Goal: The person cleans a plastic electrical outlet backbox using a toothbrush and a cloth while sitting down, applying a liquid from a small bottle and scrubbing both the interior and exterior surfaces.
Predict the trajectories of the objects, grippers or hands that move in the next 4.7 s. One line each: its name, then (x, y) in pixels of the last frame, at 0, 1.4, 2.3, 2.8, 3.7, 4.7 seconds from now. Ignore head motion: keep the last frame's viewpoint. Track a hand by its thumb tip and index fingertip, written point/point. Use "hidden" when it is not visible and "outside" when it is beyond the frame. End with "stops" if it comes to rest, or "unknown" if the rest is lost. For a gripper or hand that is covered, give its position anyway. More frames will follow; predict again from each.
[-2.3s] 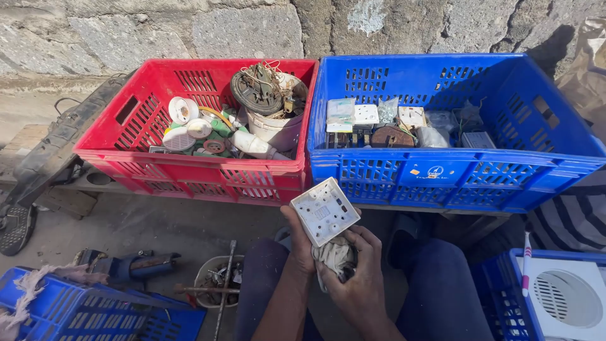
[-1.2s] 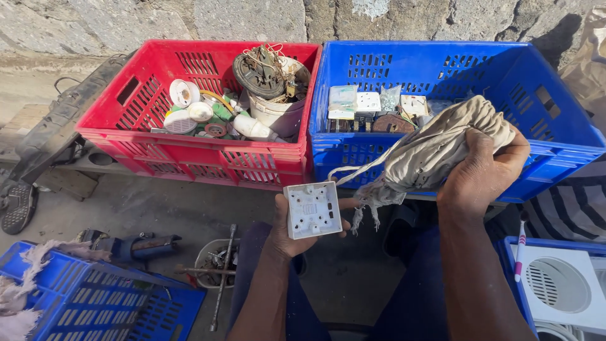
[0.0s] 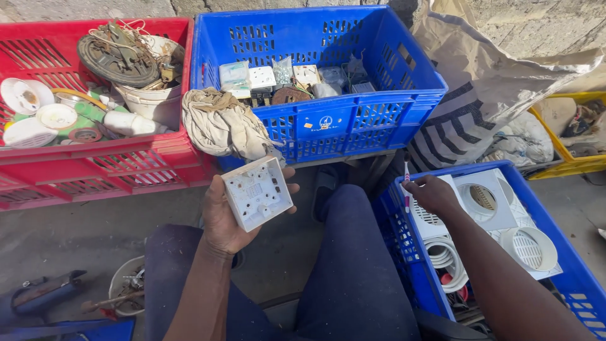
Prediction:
white plastic outlet backbox: (257, 193) (223, 325) (211, 300) (214, 295) (174, 295) (175, 324)
white and pink toothbrush: (407, 187) (286, 301) (261, 290) (243, 314) (246, 307) (256, 277)
left hand: (210, 173)/(270, 164) (133, 322)/(245, 278) outside/(206, 242) (126, 330)/(206, 235) outside/(163, 240) outside/(168, 256)
right hand: (407, 184)/(417, 184) (298, 281)/(298, 280) (286, 276)/(295, 299) (258, 305)/(269, 332) (269, 285)/(294, 292) (285, 263)/(314, 281)

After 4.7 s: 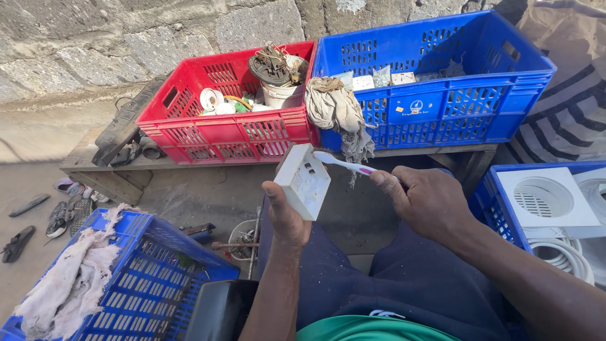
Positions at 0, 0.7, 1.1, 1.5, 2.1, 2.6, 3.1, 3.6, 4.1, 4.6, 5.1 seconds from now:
white plastic outlet backbox: (303, 181) (317, 188) (327, 186) (330, 185) (320, 193) (329, 188) (361, 142) (446, 122) (414, 123) (378, 112) (319, 159)
white and pink toothbrush: (355, 167) (360, 198) (393, 173) (374, 168) (372, 159) (376, 149) (493, 133) (461, 159) (438, 178) (420, 193) (503, 158)
left hand: (262, 189)/(303, 145) (279, 167)/(330, 156) (342, 208)/(321, 152) (355, 218)/(321, 152) (267, 176)/(331, 160) (276, 169)/(346, 165) (319, 125)/(372, 120) (405, 101)/(463, 106) (373, 104)/(421, 107) (338, 93)/(388, 93) (256, 148)/(337, 122)
right hand: (377, 170)/(399, 201) (378, 191)/(406, 212) (410, 170)/(422, 193) (402, 176)/(382, 165) (396, 169)/(385, 173) (396, 162)/(385, 147) (496, 141)/(484, 138) (478, 178)/(458, 152) (408, 166)/(396, 153) (415, 191)/(430, 199) (474, 183)/(468, 154)

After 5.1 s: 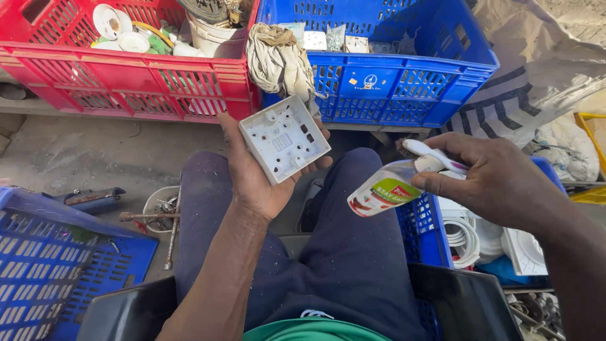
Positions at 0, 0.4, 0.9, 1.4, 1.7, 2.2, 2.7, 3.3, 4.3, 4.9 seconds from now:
white plastic outlet backbox: (284, 139) (310, 175) (319, 187) (325, 191) (320, 184) (322, 188) (322, 188) (314, 183) (319, 182) (321, 183)
white and pink toothbrush: (441, 159) (380, 198) (394, 169) (384, 179) (386, 180) (384, 190) (374, 192) (372, 200) (353, 171) (352, 168)
small clear bottle with white cap: (390, 189) (363, 230) (372, 213) (367, 216) (365, 217) (386, 203) (382, 201) (370, 207) (376, 195) (375, 191)
left hand: (221, 119)/(305, 104) (250, 152)/(327, 148) (267, 157)/(345, 167) (278, 160)/(343, 166) (272, 161)/(335, 164) (275, 160)/(336, 169) (275, 159)/(337, 171) (268, 158)/(327, 164) (276, 162)/(335, 158) (277, 160)/(334, 161)
right hand: (416, 178)/(416, 151) (366, 227)/(368, 205) (369, 198)/(389, 165) (364, 224)/(372, 184) (358, 206)/(386, 179) (368, 195)/(398, 160) (363, 191)/(376, 148) (348, 215)/(362, 177) (344, 193)/(372, 186) (337, 185)/(373, 178)

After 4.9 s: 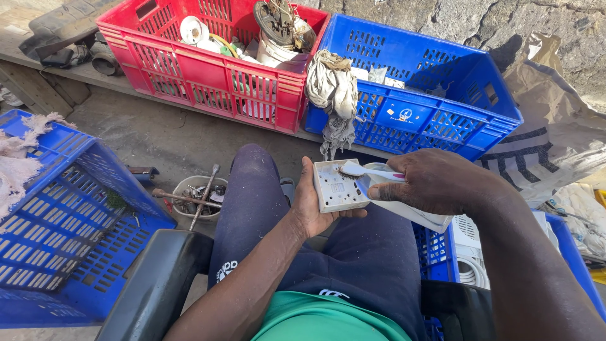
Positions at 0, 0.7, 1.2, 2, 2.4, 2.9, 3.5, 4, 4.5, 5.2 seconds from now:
white and pink toothbrush: (381, 173) (378, 174) (369, 161) (370, 165) (382, 179) (385, 191) (386, 205) (396, 202) (379, 187) (422, 165)
small clear bottle with white cap: (400, 198) (398, 198) (389, 184) (392, 188) (399, 201) (403, 208) (401, 221) (409, 220) (395, 205) (392, 176)
left hand: (302, 156)/(356, 166) (303, 158)/(357, 163) (305, 156)/(356, 163) (306, 156)/(357, 164) (303, 157)/(357, 163) (302, 158)/(356, 159) (299, 158)/(351, 154) (297, 158)/(350, 155) (302, 159)/(355, 161) (300, 158)/(353, 162)
right hand: (366, 187)/(397, 187) (369, 191)/(394, 182) (358, 172)/(388, 166) (359, 176)/(388, 174) (374, 196)/(400, 194) (377, 205)/(406, 201) (377, 219)/(405, 217) (387, 216)/(420, 213) (372, 200)/(398, 199) (391, 176)/(397, 143)

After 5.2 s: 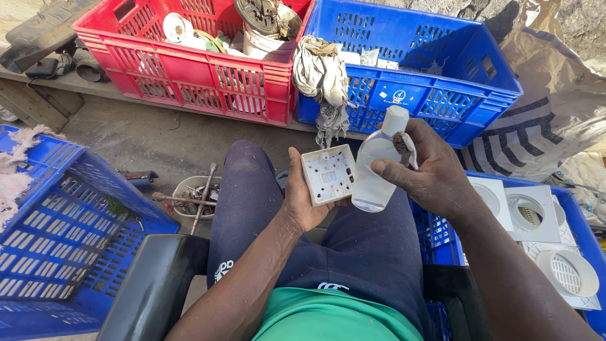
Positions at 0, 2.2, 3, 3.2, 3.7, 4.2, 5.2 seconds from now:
white plastic outlet backbox: (329, 174) hidden (306, 179) (312, 177) (313, 181) (312, 185) (312, 186)
white and pink toothbrush: (410, 150) outside (342, 186) (334, 190) (327, 184) (317, 202) (328, 188)
small clear bottle with white cap: (379, 163) (3, 184) stops
left hand: (288, 152)/(344, 151) (255, 126)/(288, 96) (250, 158)/(319, 156) (262, 157)/(320, 148) (277, 164)/(309, 147) (282, 165)/(314, 149) (278, 161)/(316, 149)
right hand: (378, 163)/(383, 128) outside/(18, 116) (355, 182)/(355, 181) (340, 192)/(344, 195) (337, 190)/(340, 197) (328, 198)/(334, 204) (331, 199)/(339, 205)

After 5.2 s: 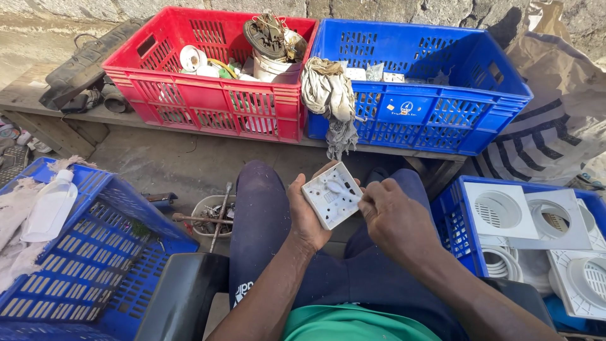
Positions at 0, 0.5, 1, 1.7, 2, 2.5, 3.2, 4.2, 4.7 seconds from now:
white and pink toothbrush: (350, 196) (344, 219) (353, 212) (364, 195) (361, 198) (347, 198) (366, 195) stops
left hand: (300, 172)/(335, 159) (299, 171)/(329, 151) (301, 176)/(321, 149) (296, 171)/(322, 149) (297, 172)/(325, 151) stops
right hand: (354, 206)/(361, 212) (356, 210)/(365, 217) (362, 216)/(368, 223) (374, 200)/(375, 205) (365, 200)/(367, 208) (357, 203)/(361, 211) (381, 206)/(375, 202) (378, 204)/(372, 198) (377, 201)/(373, 198)

